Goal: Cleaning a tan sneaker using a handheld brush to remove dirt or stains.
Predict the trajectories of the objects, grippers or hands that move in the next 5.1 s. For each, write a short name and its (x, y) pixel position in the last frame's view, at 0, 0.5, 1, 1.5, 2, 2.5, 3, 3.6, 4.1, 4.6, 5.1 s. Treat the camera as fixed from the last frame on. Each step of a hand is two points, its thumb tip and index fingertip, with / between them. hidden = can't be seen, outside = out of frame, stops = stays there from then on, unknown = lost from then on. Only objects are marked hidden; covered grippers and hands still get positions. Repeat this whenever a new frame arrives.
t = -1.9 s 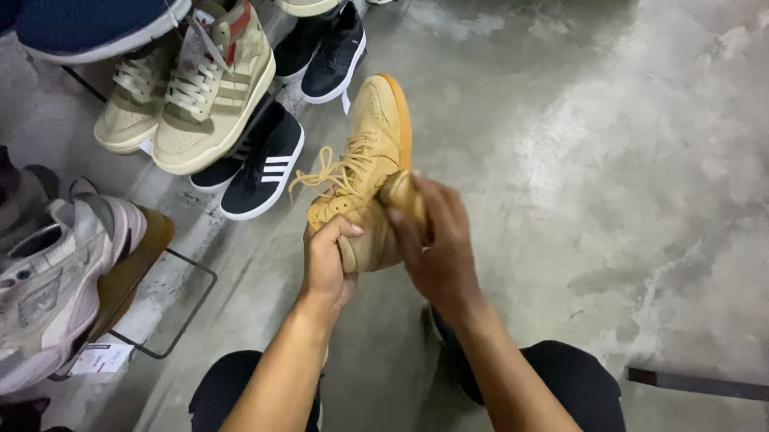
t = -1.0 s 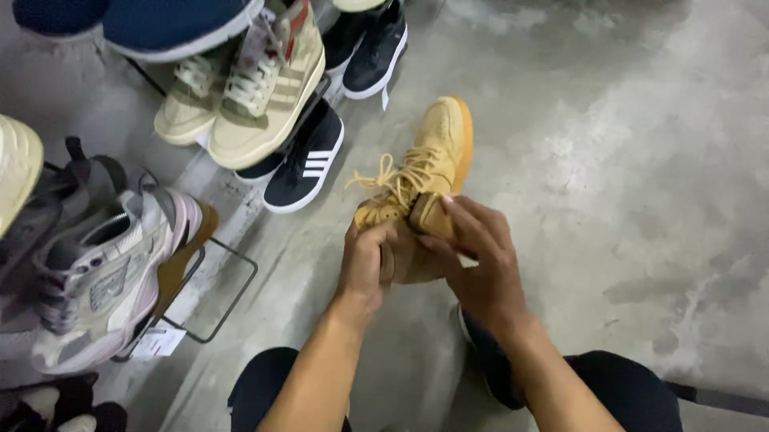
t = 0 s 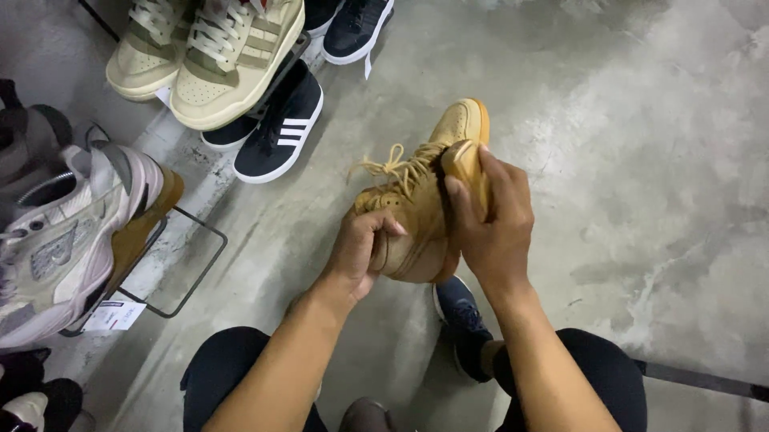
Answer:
tan high-top sneaker: (425, 196) (429, 197) (431, 193) (423, 185) (402, 186) (413, 195) (426, 205) (438, 231) (425, 236) (417, 213) (421, 208)
wooden shoe brush: (466, 178) (464, 183) (447, 193) (442, 193) (428, 207) (458, 225) (488, 231) (499, 229) (491, 234) (471, 212) (458, 215)
left hand: (406, 227)/(388, 231) (422, 214)/(407, 233) (416, 217)/(406, 222) (409, 225)/(392, 224) (389, 223)/(387, 208) (398, 231)/(384, 206) (406, 239)/(390, 215) (425, 254)/(411, 220) (404, 266)/(385, 226) (393, 247)/(381, 213) (407, 246)/(390, 205)
right hand: (448, 180)/(481, 148) (449, 182)/(480, 154) (431, 201)/(460, 165) (423, 206)/(454, 163) (411, 228)/(432, 179) (433, 246)/(460, 191) (463, 249)/(493, 191) (479, 243)/(511, 194) (470, 242)/(504, 196) (450, 223)/(488, 175) (431, 230)/(468, 179)

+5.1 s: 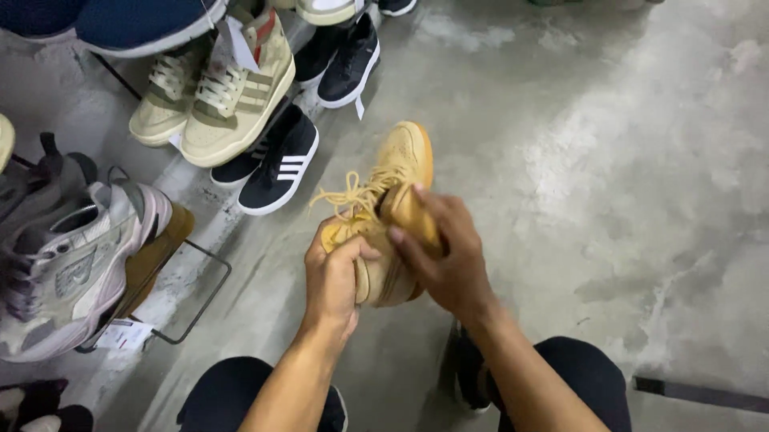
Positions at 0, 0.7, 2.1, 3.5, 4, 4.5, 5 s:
tan high-top sneaker: (386, 216) (382, 215) (345, 186) (341, 180) (346, 178) (349, 192) (356, 195)
wooden shoe brush: (412, 217) (424, 206) (388, 255) (425, 224) (423, 226) (408, 251) (423, 256)
left hand: (373, 250)/(360, 217) (369, 246)/(354, 214) (345, 211)/(326, 202) (333, 216)/(312, 198) (334, 215)/(315, 191) (333, 226)/(327, 207) (337, 218)/(338, 204)
right hand: (391, 233)/(416, 185) (406, 215)/(433, 172) (371, 270)/(390, 223) (413, 232)/(438, 194) (416, 234)/(434, 194) (395, 266)/(409, 218) (409, 266)/(425, 223)

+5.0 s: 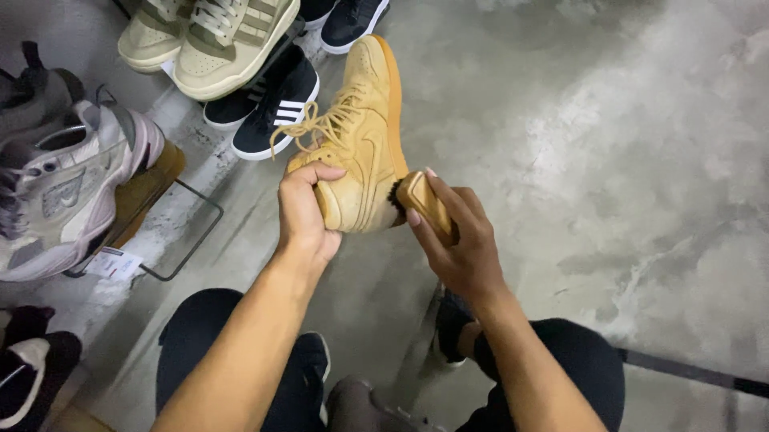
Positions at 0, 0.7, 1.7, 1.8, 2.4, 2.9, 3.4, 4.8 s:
tan high-top sneaker: (362, 139) (390, 137) (383, 137) (382, 135) (385, 150) (400, 151) (403, 146) (393, 158)
wooden shoe brush: (425, 205) (457, 183) (440, 179) (428, 188) (439, 185) (438, 178) (427, 183) (418, 170)
left hand: (341, 161)/(342, 148) (368, 162)/(360, 143) (370, 161)/(361, 143) (369, 162)/(359, 143) (365, 167)/(353, 149) (385, 183)/(371, 150) (387, 189)/(372, 153) (367, 191)/(359, 156)
right hand: (411, 215)/(431, 173) (446, 186)/(469, 152) (429, 187)/(454, 146) (413, 196)/(438, 153) (420, 191)/(440, 152) (426, 188)/(442, 150) (413, 194)/(432, 152) (402, 179)/(424, 139)

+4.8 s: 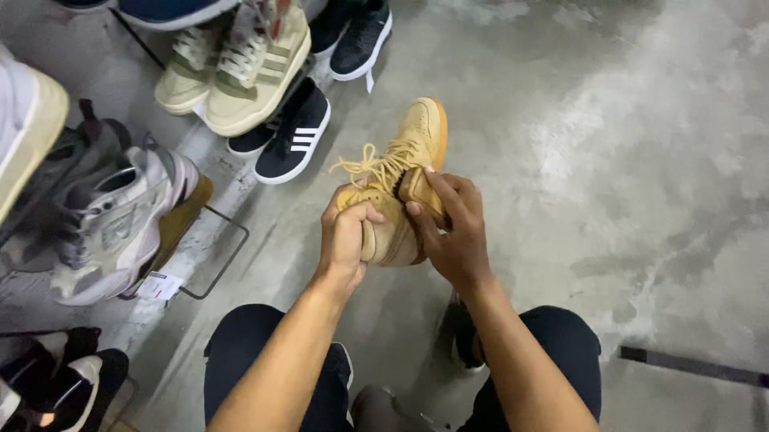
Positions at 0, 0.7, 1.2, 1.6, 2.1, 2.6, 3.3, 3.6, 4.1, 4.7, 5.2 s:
tan high-top sneaker: (401, 184) (386, 178) (383, 187) (391, 188) (415, 196) (436, 197) (427, 193) (425, 190) (423, 191) (421, 190) (412, 183)
wooden shoe brush: (424, 196) (410, 183) (418, 185) (425, 181) (450, 187) (468, 191) (464, 195) (454, 200) (462, 201) (467, 201) (465, 216)
left hand: (379, 215)/(371, 183) (370, 212)/(359, 182) (369, 219)/(358, 192) (375, 219)/(364, 193) (402, 227)/(392, 196) (418, 225)/(409, 194) (405, 220)/(396, 185) (403, 220)/(397, 191) (401, 218)/(399, 192) (397, 212)/(404, 194) (380, 205)/(391, 184)
right hand: (410, 203)/(428, 168) (398, 188)/(415, 152) (411, 192)/(423, 158) (418, 186)/(433, 151) (438, 195)/(459, 162) (453, 196)/(480, 163) (449, 205)/(473, 170) (439, 211)/(463, 172) (446, 213)/(470, 175) (453, 208)/(476, 171) (449, 226)/(461, 188)

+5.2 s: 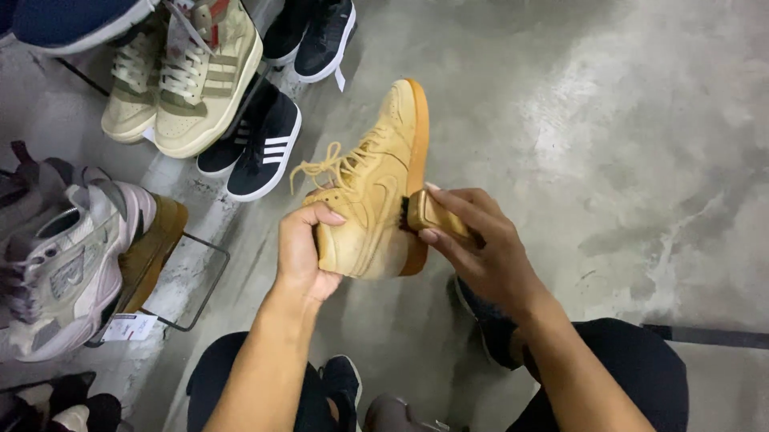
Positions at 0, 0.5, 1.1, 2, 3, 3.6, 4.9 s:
tan high-top sneaker: (377, 185) (373, 180) (391, 193) (394, 199) (403, 200) (404, 204) (392, 163)
wooden shoe brush: (436, 216) (439, 220) (450, 190) (446, 188) (433, 196) (449, 184) (460, 178)
left hand: (342, 215)/(357, 189) (335, 213)/(347, 188) (349, 222)/(363, 194) (369, 218)/(382, 200) (383, 234)/(374, 198) (380, 234)/(370, 199) (350, 212)/(348, 175)
right hand: (421, 229)/(428, 185) (424, 236)/(431, 190) (434, 202)/(449, 157) (428, 198)/(447, 151) (413, 209)/(431, 163) (433, 190)/(455, 152) (445, 194)/(457, 152)

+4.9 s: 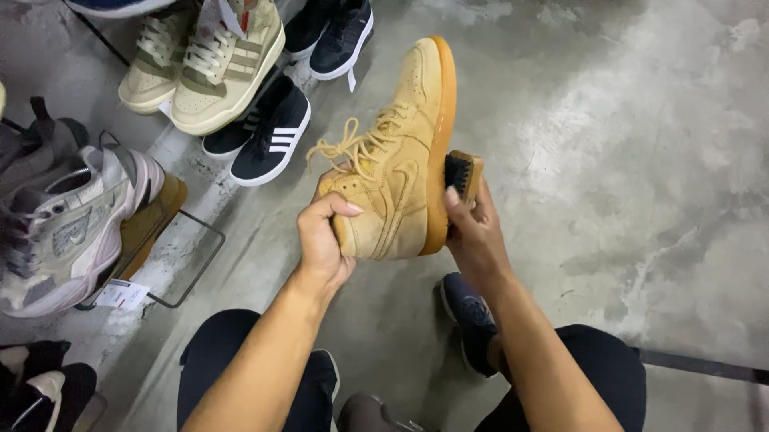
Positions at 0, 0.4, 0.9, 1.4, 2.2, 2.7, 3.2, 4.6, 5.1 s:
tan high-top sneaker: (402, 158) (409, 163) (411, 167) (400, 187) (393, 181) (404, 199) (405, 206) (397, 190) (387, 184)
wooden shoe brush: (464, 179) (470, 185) (474, 185) (464, 199) (448, 190) (429, 203) (445, 185) (446, 189) (436, 199)
left hand: (359, 199)/(359, 166) (361, 207)/(370, 176) (355, 177)/(349, 147) (414, 245)/(401, 194) (416, 213)/(407, 187) (416, 230)/(406, 211) (418, 237)/(406, 218) (415, 228)/(398, 203) (409, 221)/(384, 199)
right hand: (450, 191)/(463, 155) (440, 200)/(459, 159) (436, 213)/(459, 159) (429, 232)/(453, 166) (438, 200)/(466, 151) (412, 221)/(429, 173) (430, 198)/(455, 154) (431, 200)/(456, 159) (417, 213)/(439, 167)

